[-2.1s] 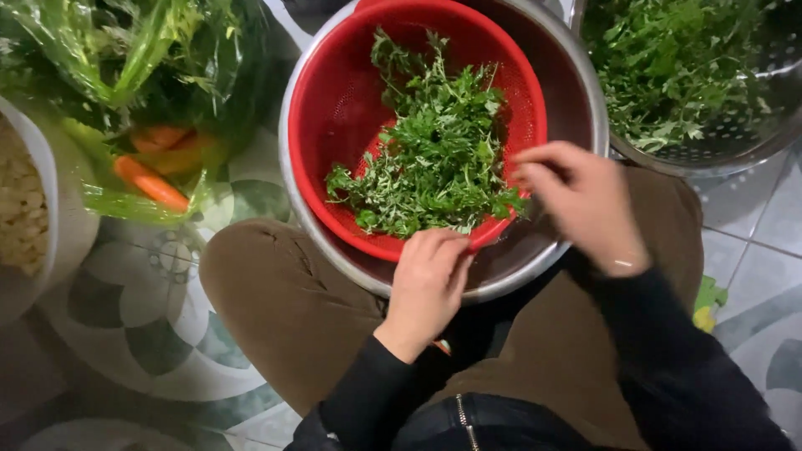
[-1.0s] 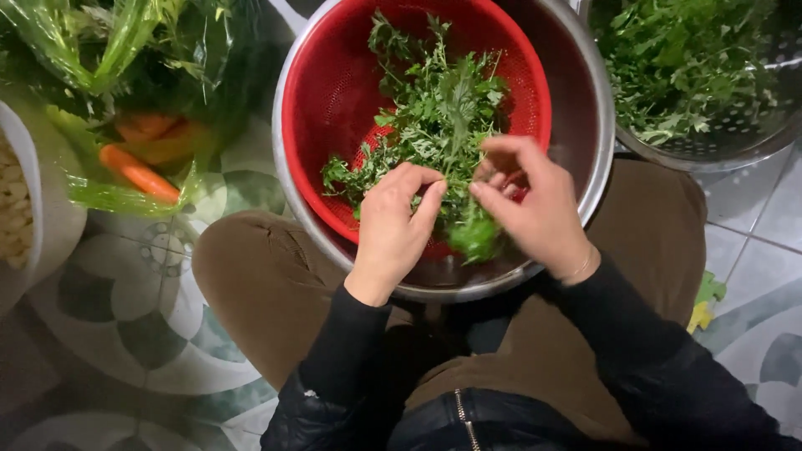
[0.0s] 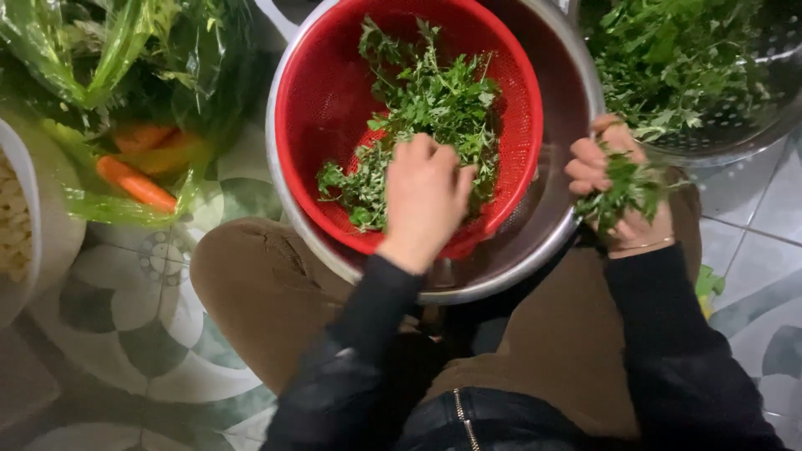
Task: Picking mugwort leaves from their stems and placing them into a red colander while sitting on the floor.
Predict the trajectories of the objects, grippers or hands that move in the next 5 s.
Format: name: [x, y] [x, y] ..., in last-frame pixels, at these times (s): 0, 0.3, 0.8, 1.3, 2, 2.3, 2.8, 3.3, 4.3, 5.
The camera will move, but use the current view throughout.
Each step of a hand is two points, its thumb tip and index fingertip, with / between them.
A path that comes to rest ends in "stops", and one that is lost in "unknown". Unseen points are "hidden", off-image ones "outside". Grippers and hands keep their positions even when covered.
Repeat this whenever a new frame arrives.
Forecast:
small bunch of mugwort leaves: [623, 190] [579, 215] [532, 205] [679, 125] hidden hidden hidden hidden hidden hidden
thin mugwort sprig: hidden hidden hidden hidden hidden hidden [465, 98] [528, 133] [568, 124] hidden
left hand: [465, 169]/[449, 171] [467, 170]/[466, 174] [452, 170]/[452, 143] [413, 165]/[444, 164] [363, 143]/[307, 114] [411, 83]/[386, 46] [460, 122]/[447, 123] [440, 195]/[437, 180] [391, 142]/[379, 107] [396, 138]/[407, 104]
right hand: [614, 143]/[605, 120] [553, 159]/[544, 156] [504, 159]/[496, 159] [712, 62]/[697, 61] [517, 169]/[507, 153] [531, 165]/[522, 150] [535, 150]/[525, 142] [531, 132]/[522, 140] [607, 139]/[608, 129] [470, 164]/[498, 71]

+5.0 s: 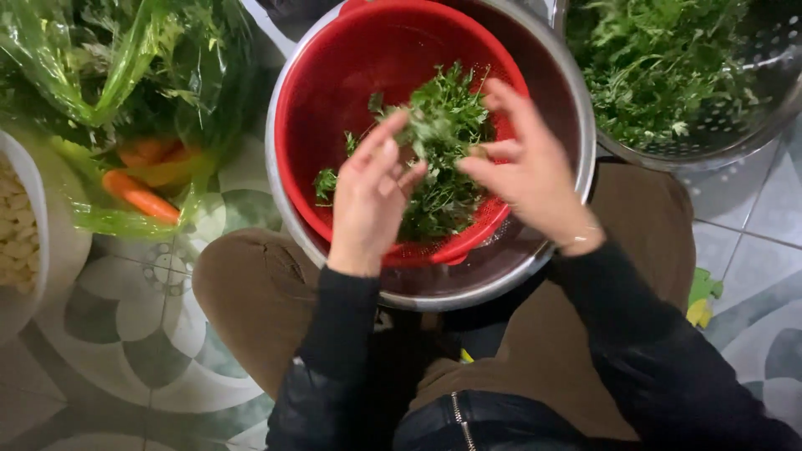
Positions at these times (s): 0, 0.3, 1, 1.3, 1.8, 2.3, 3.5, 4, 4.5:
pale mugwort sprig: [430, 132] [540, 120] hidden hidden hidden hidden hidden hidden hidden
leafy mugwort sprigs: hidden hidden [433, 117] [454, 169] [467, 214] [484, 252] [502, 222] [493, 192] [511, 166]
left hand: [392, 146]/[402, 113] [417, 185]/[417, 150] [418, 110]/[424, 96] [422, 164]/[442, 162] [452, 205]/[456, 191] [452, 213]/[464, 205] [392, 179]/[386, 159] [308, 164]/[320, 141] [364, 178]/[378, 175]
right hand: [466, 171]/[491, 81] [575, 116]/[569, 114] [589, 144]/[581, 111] [444, 204]/[455, 124] [468, 214]/[456, 210] [462, 227]/[478, 245] [494, 167]/[478, 193] [472, 163]/[474, 149] [540, 130]/[533, 142]

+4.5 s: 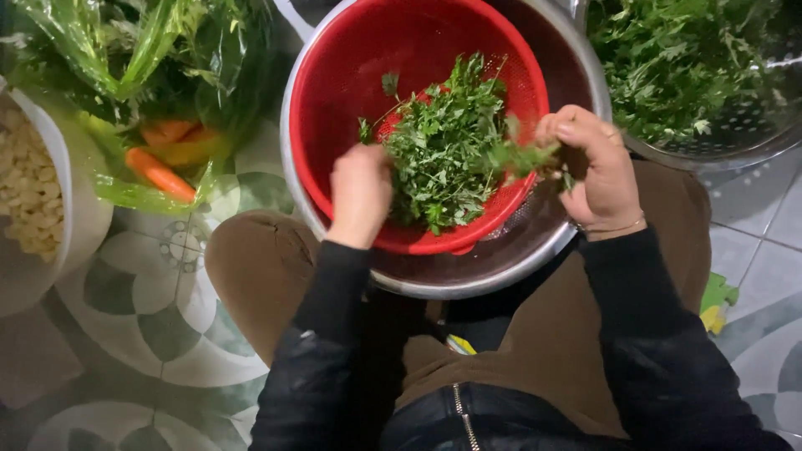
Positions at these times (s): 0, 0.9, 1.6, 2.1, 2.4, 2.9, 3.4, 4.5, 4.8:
pile of mugwort leaves: [445, 148] [445, 148] [445, 148] [445, 148] [453, 135] [426, 132] stops
leafy mugwort sprigs: [526, 157] [617, 146] hidden hidden hidden hidden hidden hidden hidden
mugwort tuft: hidden hidden hidden [520, 105] [552, 90] hidden hidden hidden hidden
mugwort sprig: hidden hidden hidden hidden hidden hidden hidden [457, 185] [467, 147]
left hand: [378, 166]/[391, 164] [397, 171]/[395, 142] [325, 144]/[356, 172] [402, 167]/[392, 153] [415, 148]/[411, 122] [446, 231]/[454, 213] [397, 158]/[391, 156] [454, 191]/[452, 186] [447, 205]/[448, 195]
right hand: [557, 121]/[549, 133] [619, 90]/[607, 98] [431, 179]/[425, 140] [524, 115]/[531, 99] [571, 98]/[574, 86] [535, 160]/[533, 138] [453, 177]/[454, 171] [466, 186]/[454, 176] [480, 152]/[477, 160]

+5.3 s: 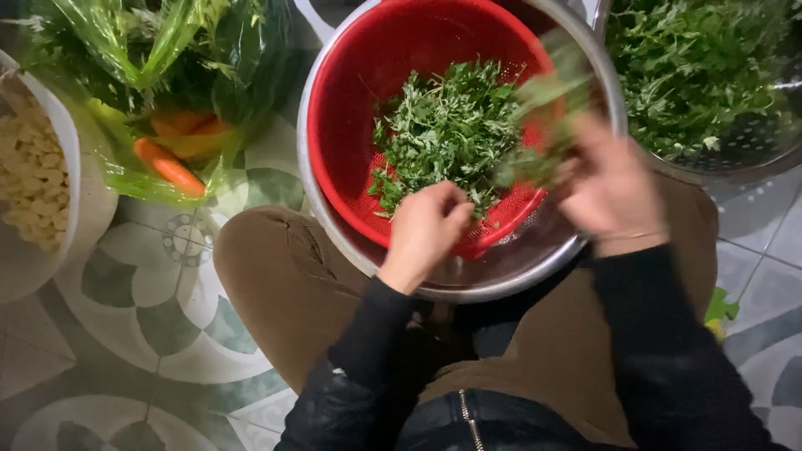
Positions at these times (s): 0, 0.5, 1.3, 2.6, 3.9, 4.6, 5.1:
mugwort sprig: hidden hidden [537, 191] [539, 158] hidden hidden hidden
left hand: [464, 211]/[461, 212] [410, 129]/[413, 122] [446, 192]/[443, 168] [431, 169]/[427, 167] [381, 170]/[378, 130] [394, 198]/[392, 190] [440, 144]/[410, 113]
right hand: [582, 124]/[567, 104] [634, 132]/[622, 117] [543, 193]/[545, 197] [583, 148]/[575, 147] [725, 107]/[750, 74] [535, 170]/[524, 159] [681, 107]/[766, 60]

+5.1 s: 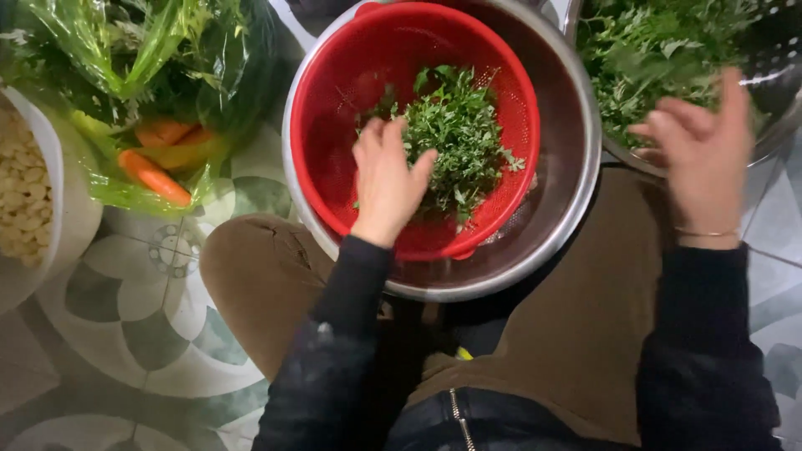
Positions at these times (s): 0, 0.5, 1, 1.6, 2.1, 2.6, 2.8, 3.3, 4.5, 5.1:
pile of mugwort leaves: [451, 135] [450, 154] [450, 133] [439, 132] stops
mugwort sprig: hidden hidden hidden hidden [449, 160] [508, 166] [507, 173] hidden hidden hidden
left hand: [431, 151]/[402, 121] [422, 140]/[401, 106] [395, 178]/[402, 142] [419, 197]/[403, 177] [440, 177]/[443, 179] [425, 182]/[433, 184] [424, 195]/[396, 158] [451, 202]/[448, 200] [479, 220]/[487, 217] [406, 185]/[406, 178]
right hand: [661, 114]/[738, 70] [560, 101]/[585, 54] [476, 168]/[488, 119] [513, 203]/[502, 197] [492, 199]/[489, 172] [516, 170]/[506, 167] [512, 172]/[502, 172] [766, 115]/[688, 96] [495, 190]/[495, 183] [623, 155]/[593, 143]

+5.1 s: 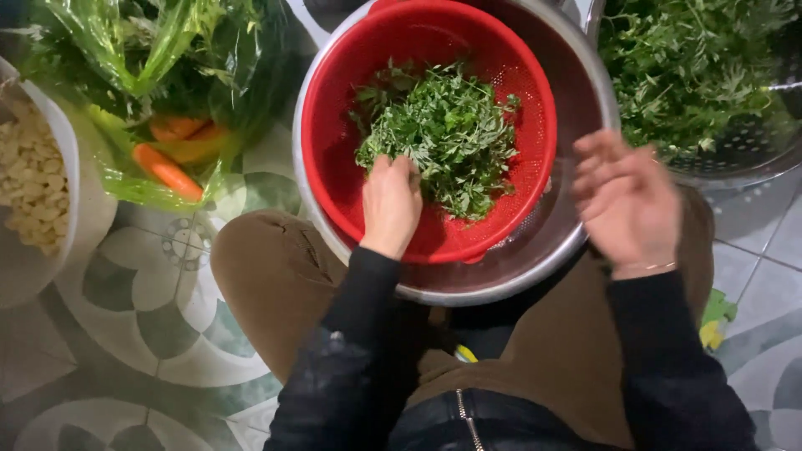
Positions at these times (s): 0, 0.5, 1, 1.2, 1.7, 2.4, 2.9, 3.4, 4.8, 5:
mugwort sprig: hidden hidden hidden hidden [490, 205] [479, 193] [461, 213] [551, 196] hidden hidden
mugwort sprig: hidden hidden hidden hidden hidden hidden hidden hidden [430, 146] [457, 172]
left hand: [409, 182]/[410, 175] [464, 197]/[454, 184] [417, 209]/[419, 201] [401, 234]/[416, 212] [458, 181]/[489, 145] [435, 146]/[442, 150] [451, 208]/[456, 203] [418, 155]/[413, 96] [423, 191]/[423, 163] [443, 201]/[450, 171]
right hand: [632, 151]/[601, 139] [593, 168]/[591, 170] [532, 165]/[534, 145] [480, 154]/[492, 145] [493, 196]/[491, 191] [496, 186]/[491, 173] [470, 202]/[464, 196] [521, 174]/[520, 158] [650, 124]/[646, 108] [743, 57]/[733, 46]

